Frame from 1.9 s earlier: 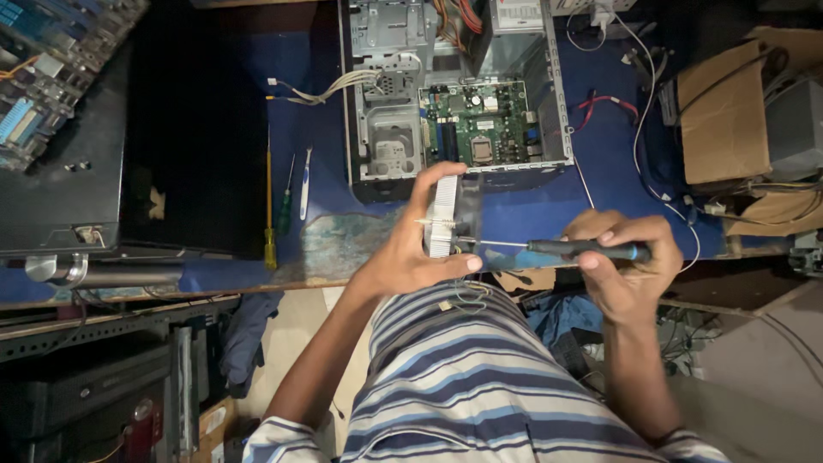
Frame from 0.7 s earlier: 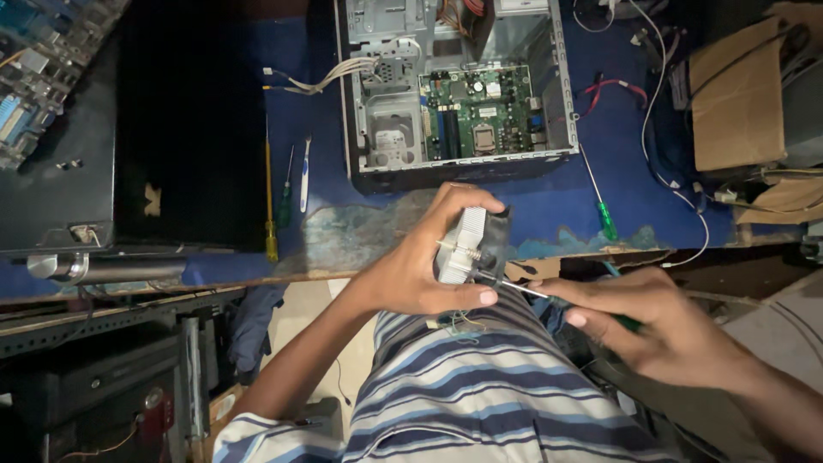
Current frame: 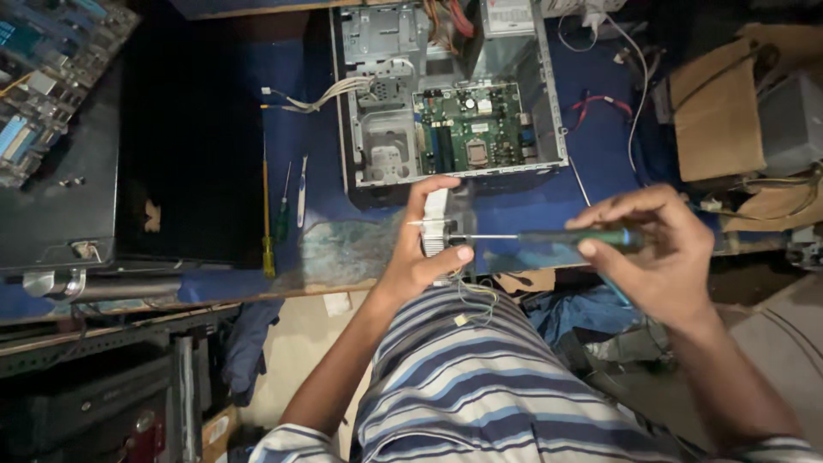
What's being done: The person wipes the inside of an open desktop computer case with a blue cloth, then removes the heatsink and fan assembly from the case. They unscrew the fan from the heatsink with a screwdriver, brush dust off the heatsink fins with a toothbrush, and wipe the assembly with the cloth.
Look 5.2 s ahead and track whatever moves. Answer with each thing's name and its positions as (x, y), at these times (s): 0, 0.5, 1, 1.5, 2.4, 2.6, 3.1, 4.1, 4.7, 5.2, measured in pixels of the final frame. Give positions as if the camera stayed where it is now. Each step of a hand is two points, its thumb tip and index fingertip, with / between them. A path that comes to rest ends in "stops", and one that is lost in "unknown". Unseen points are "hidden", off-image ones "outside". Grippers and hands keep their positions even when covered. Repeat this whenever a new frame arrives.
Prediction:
heatsink and fan assembly: (446, 228) (448, 228) (445, 232) (453, 249) (454, 231) (449, 230) (435, 214) (434, 218) (451, 250) (445, 241)
black-handled screwdriver: (547, 237) (557, 240) (558, 268) (546, 298) (538, 280) (525, 278) (519, 250) (512, 253) (542, 303) (509, 280)
left hand: (475, 258)/(459, 186) (476, 260)/(453, 181) (471, 276)/(452, 189) (473, 302)/(473, 206) (470, 282)/(472, 189) (466, 278)/(466, 188) (456, 257)/(450, 174) (455, 259)/(449, 179) (472, 310)/(465, 212) (468, 291)/(459, 209)
right hand: (587, 242)/(603, 222) (592, 231)/(602, 232) (589, 282)/(567, 249) (566, 313)/(541, 283) (550, 288)/(514, 277) (546, 295)/(516, 259) (524, 270)/(504, 226) (536, 258)/(503, 229) (559, 303)/(528, 317) (575, 274)/(526, 261)

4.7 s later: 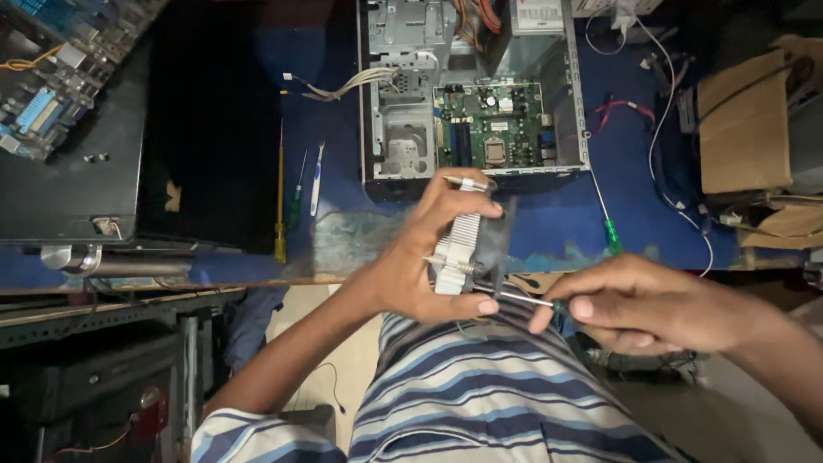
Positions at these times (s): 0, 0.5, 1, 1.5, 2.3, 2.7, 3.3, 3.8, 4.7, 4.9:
heatsink and fan assembly: (472, 248) (465, 239) (476, 238) (478, 235) (480, 232) (468, 234) (479, 276) (436, 244) (472, 248) (460, 247)
black-handled screwdriver: (558, 307) (528, 282) (550, 269) (597, 272) (597, 260) (571, 283) (568, 334) (602, 270) (555, 253) (545, 262)
left hand: (489, 310)/(489, 212) (485, 291)/(481, 207) (492, 284)/(475, 198) (492, 278)/(481, 190) (506, 278)/(486, 191) (487, 281)/(481, 189) (496, 336)/(501, 240) (420, 278)/(450, 191) (442, 276)/(487, 193) (436, 256)/(463, 205)
right hand: (576, 309)/(542, 320) (595, 280)/(546, 264) (573, 281)/(584, 255) (627, 278)/(640, 263) (625, 271)/(626, 251) (604, 300)/(587, 271) (583, 364)/(550, 320) (615, 288)/(596, 246) (555, 262)/(564, 253) (542, 265)/(548, 256)

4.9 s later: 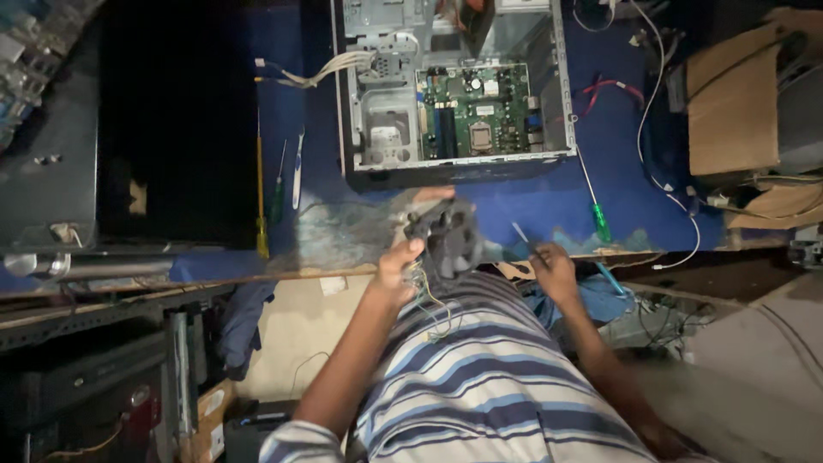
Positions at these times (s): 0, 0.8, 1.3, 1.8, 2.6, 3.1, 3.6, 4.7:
heatsink and fan assembly: (444, 238) (410, 274) (380, 329) (352, 299) (391, 201) (388, 203) (396, 204) (408, 211)
black-handled screwdriver: (532, 247) (582, 196) stops
short green-handled screwdriver: (279, 183) (279, 183) (254, 174) (251, 156) (526, 181) (565, 178) (547, 188) (577, 223)
left hand: (420, 249)/(447, 195) (389, 271)/(403, 243) (357, 337)/(361, 300) (340, 311)/(334, 271) (428, 226)/(386, 156) (428, 231)/(380, 155) (420, 241)/(394, 159) (449, 243)/(403, 163)
right hand: (530, 249)/(536, 240) (512, 222)/(513, 214) (299, 218)/(294, 212) (305, 152)/(302, 141) (596, 160)/(631, 148) (632, 148)/(673, 137) (617, 163)/(654, 151) (652, 202)/(710, 188)

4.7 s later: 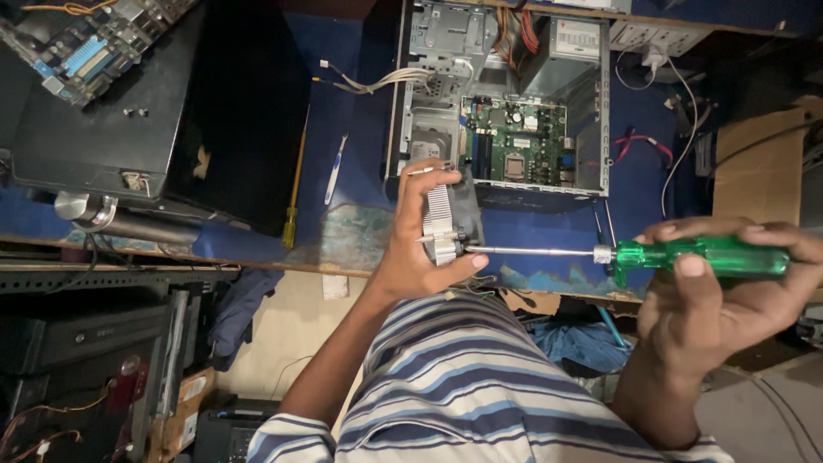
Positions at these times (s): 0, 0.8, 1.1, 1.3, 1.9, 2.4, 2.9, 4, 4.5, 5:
heatsink and fan assembly: (451, 221) (466, 225) (476, 220) (483, 209) (525, 193) (529, 183) (432, 281) (514, 264) (529, 267) (519, 266)
short green-handled screwdriver: (622, 255) (617, 242) (616, 243) (609, 255) (685, 248) (681, 249) (491, 251) (321, 193) stops
left hand: (484, 259)/(456, 176) (492, 266)/(470, 180) (499, 256)/(489, 180) (503, 246)/(501, 174) (534, 240)/(550, 163) (542, 228)/(551, 146) (418, 282)/(425, 240) (496, 257)/(487, 249) (524, 287)/(513, 232) (526, 291)/(501, 246)
right hand: (690, 249)/(748, 244) (697, 218)/(711, 219) (671, 244)/(678, 236) (638, 270)/(624, 246) (672, 276)/(642, 238) (662, 293)/(648, 238) (489, 255)/(476, 247) (510, 287)/(542, 231) (592, 251)/(610, 248) (582, 264)/(601, 258)

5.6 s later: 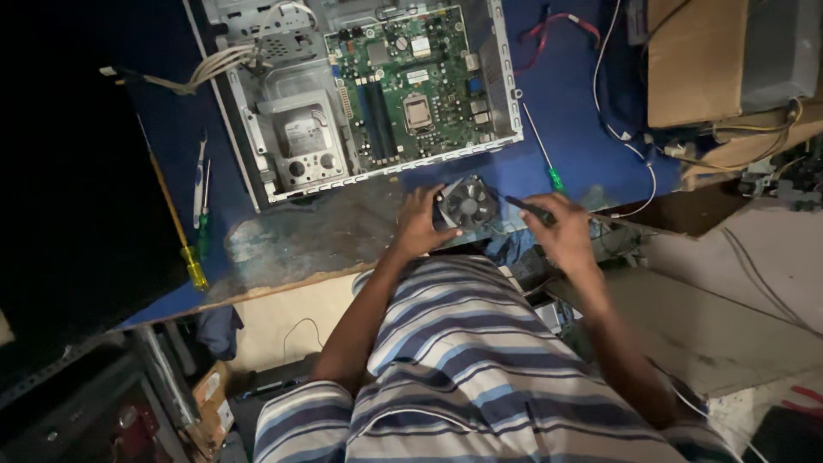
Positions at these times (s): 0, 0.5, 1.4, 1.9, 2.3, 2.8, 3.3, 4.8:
heatsink and fan assembly: (468, 206) (467, 203) (471, 202) (470, 201) (469, 200) (467, 200) (468, 199) (466, 188)
black-handled screwdriver: (525, 207) (480, 217) (468, 220) (466, 222) (472, 219) (458, 220) (454, 222) hidden
left hand: (463, 234)/(440, 181) (467, 229)/(449, 184) (474, 225)/(455, 180) (474, 223)/(453, 177) (473, 223)/(454, 177) (473, 223)/(454, 176) (473, 219)/(454, 177) (476, 211)/(470, 161)
right hand: (525, 213)/(529, 201) (480, 217)/(482, 206) (483, 217)/(485, 207) (478, 216)/(481, 205) (482, 215)/(482, 203) (468, 216)/(471, 203) (464, 215)/(469, 203) (467, 214)/(462, 203)

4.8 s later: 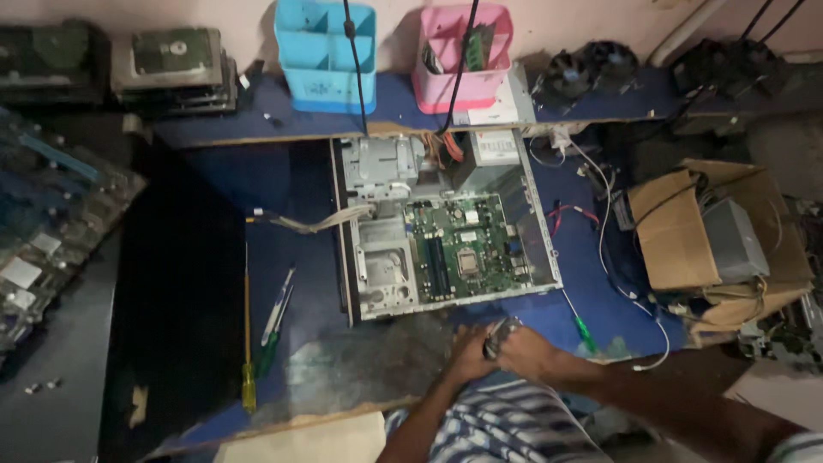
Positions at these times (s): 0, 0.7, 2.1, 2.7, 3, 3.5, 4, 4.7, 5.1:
heatsink and fan assembly: (502, 338) (468, 334) (476, 333) (475, 335) (477, 333) (474, 334) (482, 340) (488, 372) (472, 369)
black-handled screwdriver: hidden hidden hidden hidden hidden hidden (559, 358) (527, 323) (527, 323)
left hand: (512, 361)/(504, 314) (484, 352)/(468, 309) (488, 355)/(470, 310) (497, 354)/(473, 310) (496, 354)/(479, 311) (498, 353)/(473, 307) (494, 338)/(473, 314) (466, 379)/(457, 359) (440, 373)/(421, 353)
right hand: (503, 363)/(498, 353) (461, 362)/(462, 346) (493, 357)/(498, 353) (478, 357)/(488, 346) (501, 354)/(508, 351) (499, 343)/(498, 341) (560, 368)/(556, 352) (517, 384)/(518, 341) (477, 382)/(477, 342)

